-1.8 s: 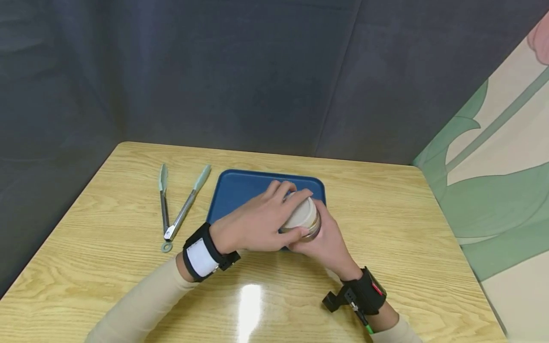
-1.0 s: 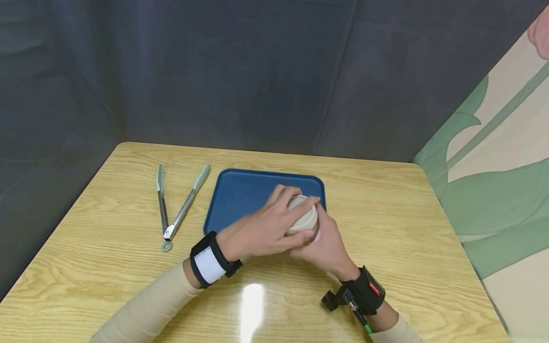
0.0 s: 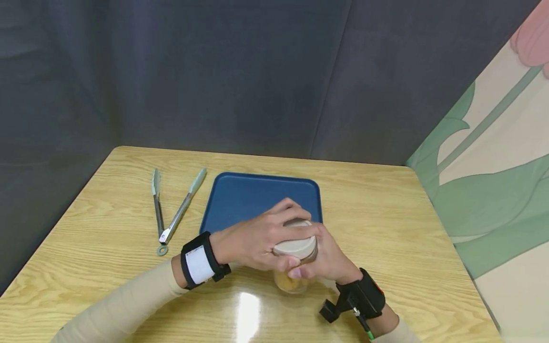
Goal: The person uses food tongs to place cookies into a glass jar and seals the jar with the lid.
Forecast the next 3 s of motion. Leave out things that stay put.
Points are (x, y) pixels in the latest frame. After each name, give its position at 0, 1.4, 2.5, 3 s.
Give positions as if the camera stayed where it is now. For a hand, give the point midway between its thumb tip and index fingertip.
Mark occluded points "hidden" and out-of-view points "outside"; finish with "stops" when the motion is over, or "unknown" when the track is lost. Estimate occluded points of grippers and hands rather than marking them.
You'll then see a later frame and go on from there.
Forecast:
glass jar of cookies: (294, 262) (291, 295) (290, 273) (287, 269)
round white jar lid: (294, 239) (291, 274) (288, 241) (286, 242)
left hand: (318, 246) (316, 295) (315, 253) (314, 251)
right hand: (290, 249) (291, 277) (285, 252) (284, 249)

